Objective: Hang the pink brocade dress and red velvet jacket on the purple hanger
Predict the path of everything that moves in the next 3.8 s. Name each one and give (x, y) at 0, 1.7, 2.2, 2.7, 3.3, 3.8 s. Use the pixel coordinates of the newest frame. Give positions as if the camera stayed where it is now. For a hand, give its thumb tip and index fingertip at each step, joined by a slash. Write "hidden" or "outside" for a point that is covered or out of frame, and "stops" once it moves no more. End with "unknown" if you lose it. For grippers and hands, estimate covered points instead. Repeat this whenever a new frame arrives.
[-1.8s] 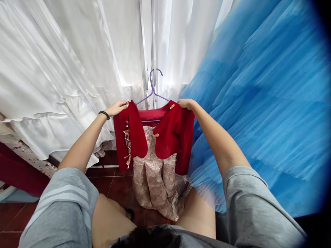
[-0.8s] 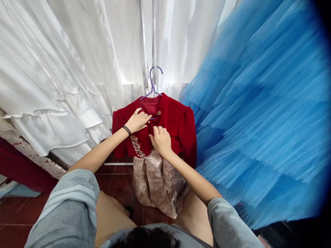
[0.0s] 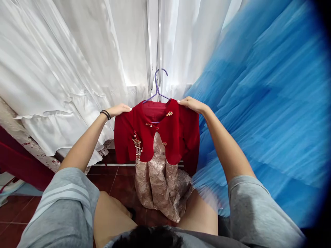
left hand: (135, 110)/(133, 115) (147, 122)/(147, 125) (147, 115)/(145, 119) (140, 108)/(141, 100) (136, 104)/(134, 108) (147, 113)/(151, 117)
right hand: (175, 101)/(179, 109) (187, 147)/(182, 150) (172, 156)/(171, 162) (181, 108)/(180, 101) (182, 100)/(180, 103) (159, 120)/(163, 125)

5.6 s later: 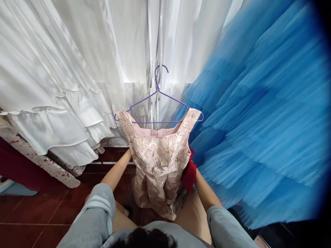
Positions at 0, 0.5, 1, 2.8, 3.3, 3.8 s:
pink brocade dress: (158, 162) (150, 160) (152, 159) hidden (155, 186) (154, 183)

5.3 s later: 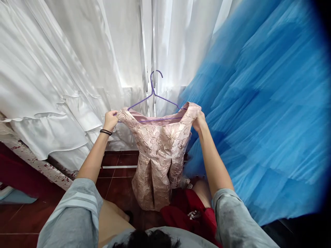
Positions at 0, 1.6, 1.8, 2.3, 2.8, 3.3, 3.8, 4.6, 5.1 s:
red velvet jacket: (190, 214) (190, 214) (190, 214) (203, 231) (176, 167) (153, 165) (155, 170) (149, 166) (160, 159)
pink brocade dress: (158, 155) (147, 165) stops
left hand: (124, 116)/(122, 115) (137, 183)/(135, 181) (135, 190)/(122, 181) (181, 219)/(184, 213) (176, 197)/(166, 166) (120, 134)/(122, 129) (162, 154)/(166, 145) (153, 126)/(152, 130) (134, 127)/(132, 128)

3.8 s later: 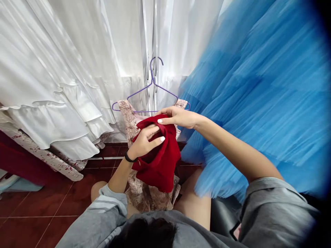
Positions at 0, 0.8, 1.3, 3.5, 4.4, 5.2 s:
red velvet jacket: (158, 153) (152, 150) (162, 145) (182, 131) (148, 104) (152, 116)
left hand: (165, 140)/(168, 132) (155, 113)/(154, 117) (136, 114)/(134, 115) (129, 123)/(128, 125) (94, 98)/(96, 91) (143, 107)/(144, 108)
right hand: (154, 122)/(151, 123) (161, 133)/(168, 116) (207, 132)/(202, 127) (173, 130)/(169, 126) (191, 92)/(189, 86) (163, 107)/(163, 109)

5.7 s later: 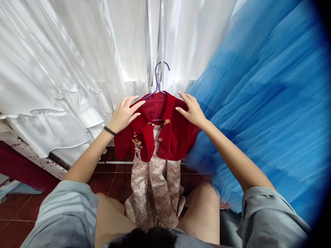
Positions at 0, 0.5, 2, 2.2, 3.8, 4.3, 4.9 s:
left hand: (140, 114)/(143, 107) (143, 100)/(142, 102) (148, 135)/(148, 135) (150, 135)/(151, 133) (141, 122)/(139, 125) (143, 104)/(144, 96) (147, 118)/(152, 113)
right hand: (177, 107)/(176, 95) (179, 98)/(180, 106) (187, 162)/(184, 162) unknown

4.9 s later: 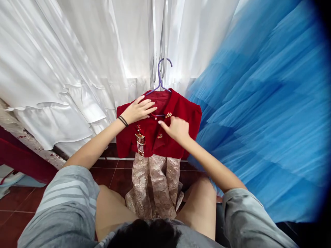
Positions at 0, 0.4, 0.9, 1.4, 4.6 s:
red velvet jacket: (158, 127) (159, 126) (159, 127) (158, 126) (217, 227)
pink brocade dress: (155, 181) (155, 181) (155, 181) (155, 181) (158, 160)
left hand: (150, 112)/(155, 108) (152, 108)/(157, 107) (149, 115)/(151, 111) (142, 129)/(142, 130) (125, 106)/(126, 105)
right hand: (163, 118)/(171, 120) (160, 124)/(167, 128) (164, 128)/(167, 133) (161, 140)/(159, 135) (194, 126)/(189, 120)

